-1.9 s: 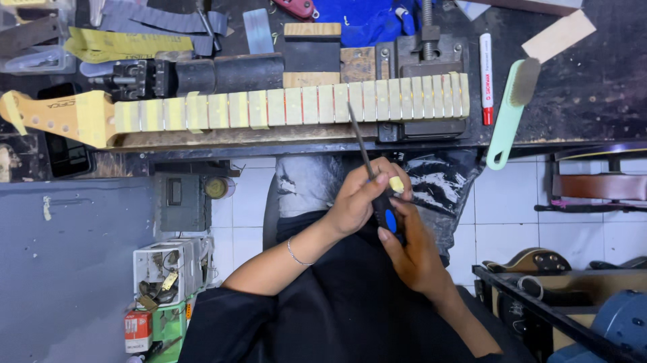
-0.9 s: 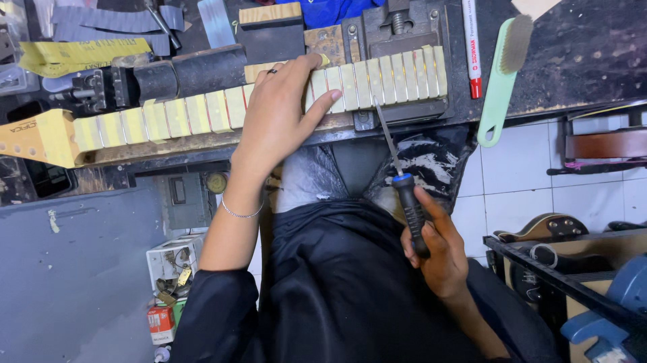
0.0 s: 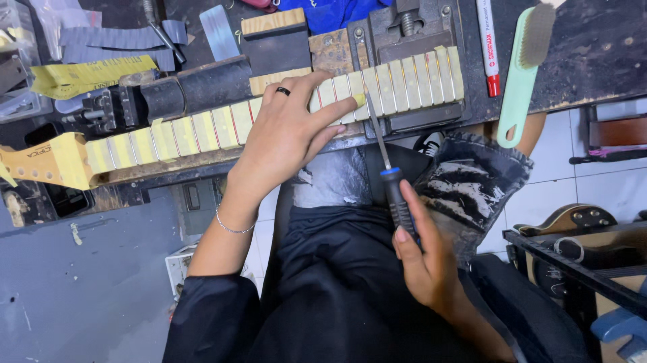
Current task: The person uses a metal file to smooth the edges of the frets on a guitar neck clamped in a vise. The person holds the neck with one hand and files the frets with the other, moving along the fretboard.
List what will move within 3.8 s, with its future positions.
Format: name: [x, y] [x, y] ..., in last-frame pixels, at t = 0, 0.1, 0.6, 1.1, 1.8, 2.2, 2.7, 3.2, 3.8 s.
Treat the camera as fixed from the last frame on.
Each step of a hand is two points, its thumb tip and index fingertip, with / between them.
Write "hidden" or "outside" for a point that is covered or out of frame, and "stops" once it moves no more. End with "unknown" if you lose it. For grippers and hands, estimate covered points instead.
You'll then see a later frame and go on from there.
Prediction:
metal file with black and blue handle: [390, 172] [388, 183] [386, 175] [378, 136] [384, 150] [382, 134] [385, 172] [380, 135] [380, 177]
right hand: [402, 231]/[404, 186] [396, 242]/[401, 197] [389, 236]/[396, 191] [381, 198]/[386, 152] [399, 203]/[398, 158] [400, 188]/[397, 143] [395, 231]/[397, 183] [392, 192]/[394, 146] [381, 234]/[383, 197]

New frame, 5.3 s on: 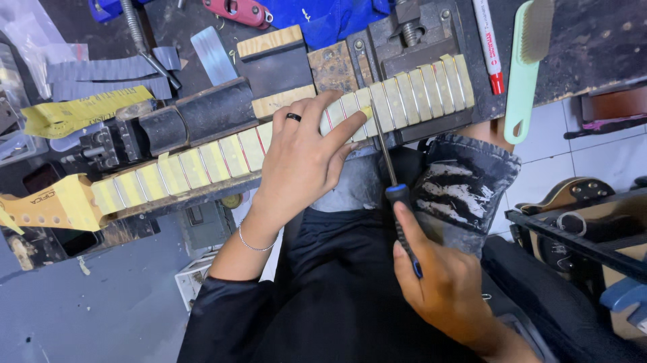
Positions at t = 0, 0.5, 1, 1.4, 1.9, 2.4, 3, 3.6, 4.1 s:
metal file with black and blue handle: [396, 189] [387, 155] [397, 185] [388, 158] [405, 187] [407, 186] [395, 156] [404, 156] [406, 172]
right hand: [400, 245]/[402, 208] [392, 214]/[393, 173] [402, 240]/[404, 203] [391, 213]/[394, 174] [422, 247]/[418, 204] [424, 248]/[422, 200] [408, 215]/[407, 170] [433, 210]/[417, 167] [432, 228]/[421, 184]

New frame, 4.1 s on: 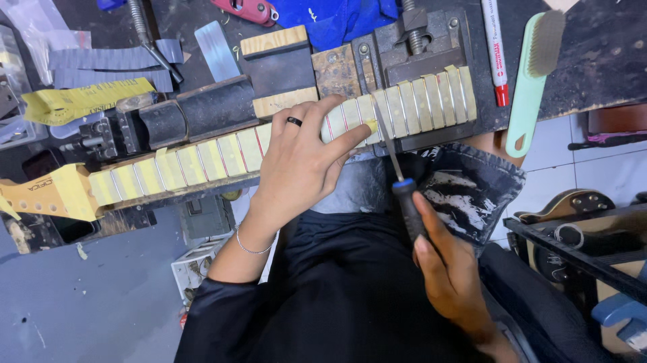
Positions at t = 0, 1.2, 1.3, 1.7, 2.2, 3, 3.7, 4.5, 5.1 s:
metal file with black and blue handle: [402, 184] [392, 163] [405, 178] [393, 186] [392, 181] [382, 178] [397, 169] [397, 216] [390, 185]
left hand: [347, 140]/[365, 131] [347, 142]/[363, 128] [346, 140]/[362, 132] [337, 141]/[367, 144] [329, 143]/[365, 143] [344, 141]/[354, 137] [333, 143]/[363, 145] stops
right hand: [424, 242]/[416, 196] [409, 219]/[406, 174] [432, 230]/[422, 187] [401, 243]/[404, 200] [404, 238]/[406, 197] [407, 227]/[398, 185] [425, 221]/[413, 180] [400, 266]/[402, 241] [394, 238]/[398, 206]

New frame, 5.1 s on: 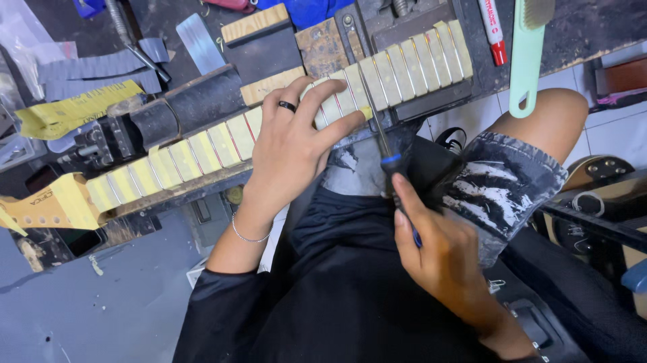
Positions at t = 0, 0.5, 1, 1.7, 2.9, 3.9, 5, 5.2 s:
metal file with black and blue handle: [390, 159] [404, 191] [394, 178] [393, 162] [416, 171] [399, 156] [415, 179] [404, 184]
right hand: [400, 214]/[401, 180] [413, 241]/[411, 213] [405, 229]/[402, 203] [401, 214]/[398, 184] [440, 222]/[436, 183] [423, 211]/[418, 169] [441, 229]/[437, 188] [415, 239]/[418, 201]

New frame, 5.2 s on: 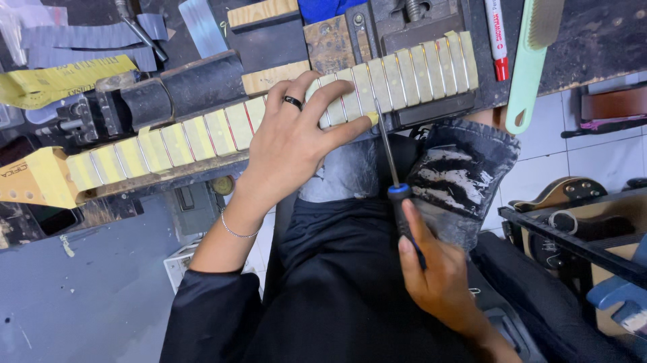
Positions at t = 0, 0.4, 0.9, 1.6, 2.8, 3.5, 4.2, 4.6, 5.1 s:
metal file with black and blue handle: [398, 189] [407, 197] [402, 195] [395, 160] [388, 151] [383, 178] [392, 153] [397, 177] [405, 187]
left hand: [336, 116]/[363, 120] [329, 116]/[364, 116] [320, 114]/[363, 117] [321, 116]/[363, 109] [341, 116]/[353, 112] [347, 122]/[345, 106] [347, 119]/[346, 109] [346, 119]/[346, 108] [341, 116]/[349, 112]
right hand: [404, 243]/[411, 207] [423, 255]/[423, 213] [411, 252]/[416, 212] [414, 221]/[411, 178] [408, 203]/[405, 160] [387, 228]/[394, 204] [396, 203]/[402, 180] [399, 227]/[407, 203] [433, 238]/[424, 194]

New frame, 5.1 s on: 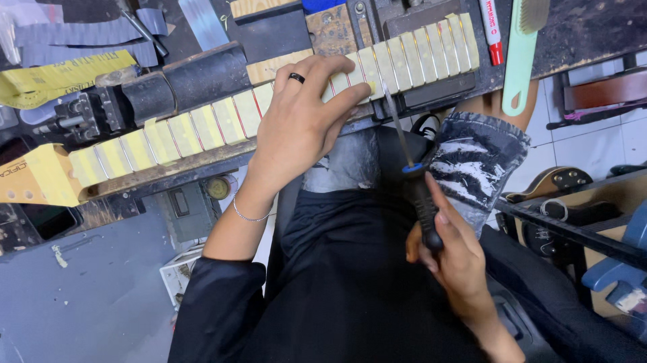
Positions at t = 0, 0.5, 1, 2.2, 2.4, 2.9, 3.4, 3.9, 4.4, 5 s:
metal file with black and blue handle: [412, 168] [403, 147] [409, 154] [389, 131] [395, 144] [384, 117] [385, 129] [388, 154] [377, 150] [380, 146]
left hand: [351, 97]/[359, 92] [354, 97]/[362, 93] [356, 105]/[353, 71] [354, 108]/[349, 80] [351, 103]/[347, 76] [350, 103]/[346, 75] [352, 106]/[347, 83] stops
right hand: [443, 215]/[430, 175] [429, 190]/[418, 152] [439, 197]/[425, 160] [408, 187]/[405, 140] [423, 200]/[415, 152] [409, 172]/[400, 125] [401, 190]/[402, 142] [399, 216]/[406, 166] [381, 206]/[386, 170] [385, 206]/[391, 166]

